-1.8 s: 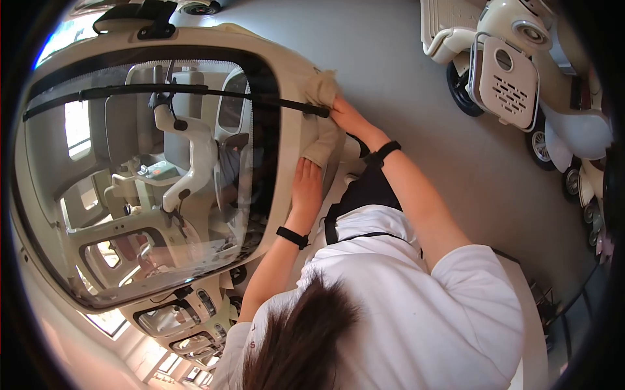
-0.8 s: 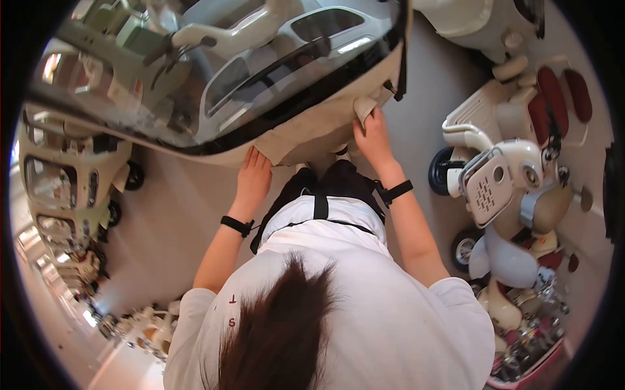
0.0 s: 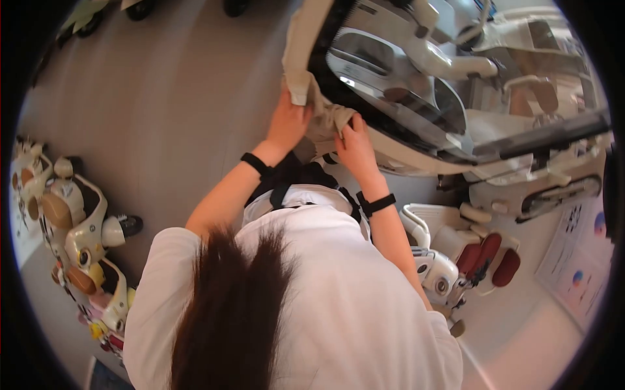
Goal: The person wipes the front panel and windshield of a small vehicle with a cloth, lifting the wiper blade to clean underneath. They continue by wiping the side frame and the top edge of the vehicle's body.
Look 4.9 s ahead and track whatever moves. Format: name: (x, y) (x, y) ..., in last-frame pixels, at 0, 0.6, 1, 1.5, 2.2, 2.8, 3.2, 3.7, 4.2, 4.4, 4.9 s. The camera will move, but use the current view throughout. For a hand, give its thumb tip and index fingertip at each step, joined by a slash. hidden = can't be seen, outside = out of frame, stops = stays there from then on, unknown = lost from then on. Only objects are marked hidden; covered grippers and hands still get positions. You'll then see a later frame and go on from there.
beige cleaning cloth: (320, 109) (296, 70) (301, 93) (283, 16) (287, 102) (315, 113) (347, 126) (347, 128) (399, 157) (405, 160) (419, 165)
left hand: (307, 112)/(300, 87) (309, 61)/(305, 47) (304, 84)/(292, 86) (289, 5)/(310, 2) (284, 78)/(296, 84) (302, 100)/(295, 97) (328, 104)/(321, 104) (311, 124)/(315, 116) (349, 152)/(357, 148) (370, 161)/(379, 157) (380, 167)/(386, 162)
right hand: (338, 135)/(339, 121) (318, 127)/(317, 107) (316, 123)/(317, 103) (298, 52)/(307, 23) (283, 117)/(290, 98) (336, 128)/(343, 113) (378, 144)/(387, 141) (375, 155)/(387, 147) (423, 172)/(432, 167) (419, 173)/(432, 165) (443, 168)/(454, 169)

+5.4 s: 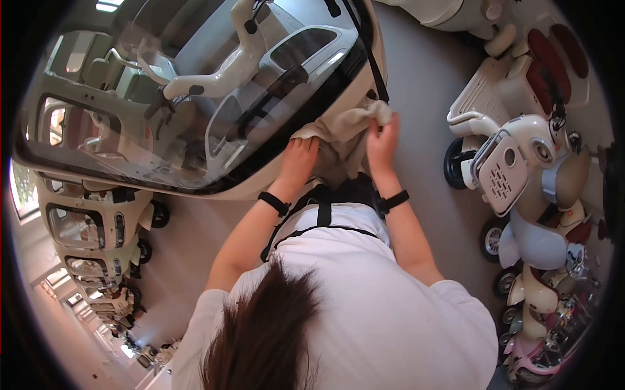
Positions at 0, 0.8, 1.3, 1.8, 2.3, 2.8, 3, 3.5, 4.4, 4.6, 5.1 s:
beige cleaning cloth: (342, 135) (349, 103) (354, 116) (366, 89) (375, 85) (373, 79) (367, 64) (363, 38) (352, 19) outside (369, 53)
black windshield wiper: (361, 34) (361, 34) (361, 34) (361, 34) (361, 34) (361, 34) (361, 34) (361, 34) outside (381, 55) outside
left hand: (315, 151)/(314, 145) (323, 156)/(325, 143) (324, 150)/(327, 139) (352, 121)/(342, 111) (381, 103)/(373, 99) (379, 89)/(367, 85) (374, 72)/(361, 75) (361, 35)/(350, 46) (351, 10)/(338, 23) outside (366, 48)/(357, 55)
right hand: (367, 119)/(374, 110) (363, 61)/(370, 49) (379, 93)/(386, 83) (382, 84)/(381, 71) (383, 86)/(370, 73) (377, 75)/(366, 67) (366, 58)/(359, 48) (347, 23)/(342, 16) (332, 1)/outside outside (353, 37)/(347, 30)

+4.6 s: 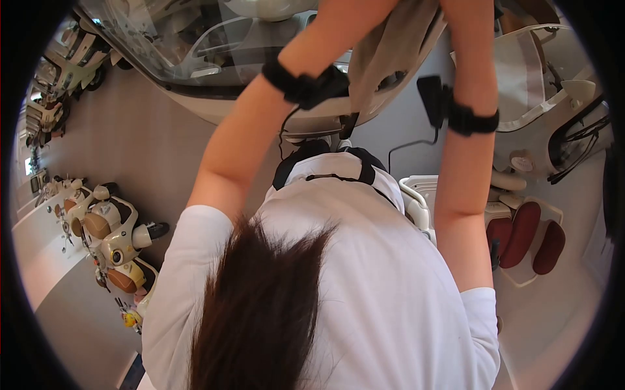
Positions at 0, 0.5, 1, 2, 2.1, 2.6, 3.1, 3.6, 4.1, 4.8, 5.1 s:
beige cleaning cloth: (395, 44) (366, 100) (383, 65) (366, 91) (366, 92) (374, 85) (391, 61) (376, 80) (363, 104) (355, 124) (360, 107)
black windshield wiper: (350, 125) (391, 20) (394, 13) (389, 22) (387, 23) (391, 14) (354, 143) (392, 11) (385, 28) (379, 33) (381, 29)
left hand: outside (369, 94)/(357, 90) (386, 59)/(371, 54) (368, 93)/(355, 91) (370, 87)/(356, 85) (378, 71)/(362, 66) (415, 5)/(393, 1) (381, 69)/(367, 64) (363, 113)/(352, 105) (349, 134)/(343, 124) (358, 118)/(355, 105)
right hand: outside (366, 78)/(371, 67) (379, 36)/(391, 27) (359, 75)/(370, 66) (363, 67)/(374, 60) (370, 52)/(381, 46) outside (374, 47)/(386, 38) (361, 103)/(367, 89) (351, 127)/(359, 114) (358, 107)/(368, 90)

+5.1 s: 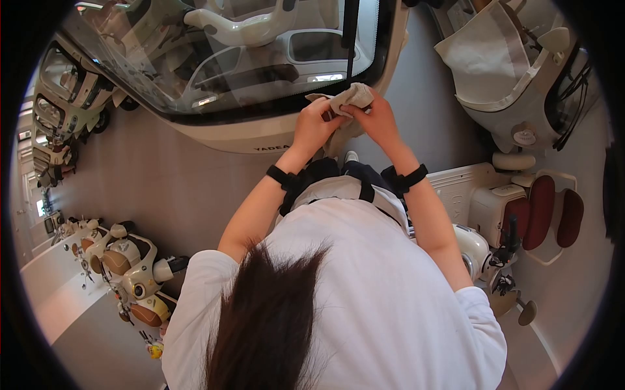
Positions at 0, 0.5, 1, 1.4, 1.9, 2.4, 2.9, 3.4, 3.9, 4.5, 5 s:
beige cleaning cloth: (347, 107) (358, 51) (361, 44) (355, 72) (351, 99) (346, 117) (346, 128) (347, 105) (358, 40) (354, 76) (348, 101)
black windshield wiper: (350, 31) (343, 139) (342, 132) (353, 5) (350, 25) (352, 28) (351, 31) (351, 28) (341, 134) (350, 7) (350, 24)
left hand: (347, 118)/(342, 107) (355, 38)/(342, 34) outside (357, 63)/(346, 60) (349, 105)/(341, 99) (344, 131)/(337, 122) (339, 143)/(330, 135) (344, 116)/(341, 107) (356, 13)/(345, 14) (352, 70)/(346, 63) (351, 112)/(345, 100)
right hand: (343, 107)/(350, 90) (349, 15)/(353, 6) outside (347, 45)/(356, 37) (345, 95)/(350, 84) (346, 124)/(349, 114) (345, 136)/(348, 123) (342, 106)/(350, 90) outside (343, 51)/(351, 46) (345, 100)/(349, 92)

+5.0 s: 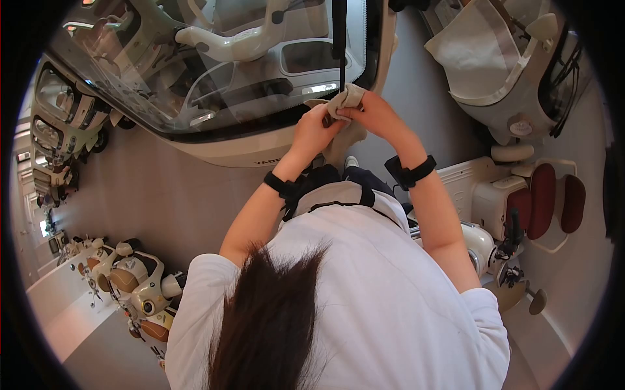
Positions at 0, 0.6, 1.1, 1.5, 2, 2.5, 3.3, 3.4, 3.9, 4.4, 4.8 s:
beige cleaning cloth: (343, 110) (342, 134) (343, 114) (351, 50) (358, 41) (348, 100) (341, 132) (341, 133) (350, 111) (344, 98) (348, 69)
black windshield wiper: (339, 34) (339, 35) (339, 36) (341, 142) (345, 139) (336, 29) (334, 46) (335, 48) (336, 36) (336, 18) outside
left hand: (347, 121)/(340, 110) (339, 152)/(328, 143) (342, 128)/(334, 125) (344, 14)/(327, 20) (350, 7)/(340, 9) (347, 103)/(344, 99) (337, 146)/(330, 140) (338, 150)/(328, 146) (340, 107)/(327, 107) (332, 71)/(329, 59) (330, 23)/(330, 19)
right hand: (340, 110)/(343, 101) (343, 146)/(343, 134) (341, 122)/(346, 113) outside outside (342, 92)/(347, 88) (342, 142)/(343, 130) (342, 144)/(341, 133) (355, 97)/(356, 92) (346, 64)/(352, 56) (346, 18)/(356, 5)

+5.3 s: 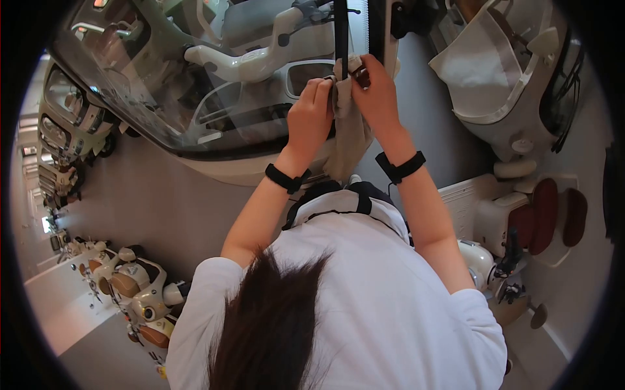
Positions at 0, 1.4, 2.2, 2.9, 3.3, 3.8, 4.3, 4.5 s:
beige cleaning cloth: (347, 115) (330, 94) (330, 59) (341, 97) (326, 24) (331, 5) (325, 26) (301, 49)
black windshield wiper: (341, 31) (310, 145) stops
left hand: (330, 93)/(329, 83) (325, 105)/(326, 83) (319, 63)/(321, 37) (317, 112)/(325, 90) (297, 43)/(294, 9) (294, 31)/outside (270, 9)/outside (273, 59)/(254, 29)
right hand: (348, 75)/(356, 61) (339, 66)/(350, 52) (338, 10)/outside (402, 54)/(405, 48) outside unknown

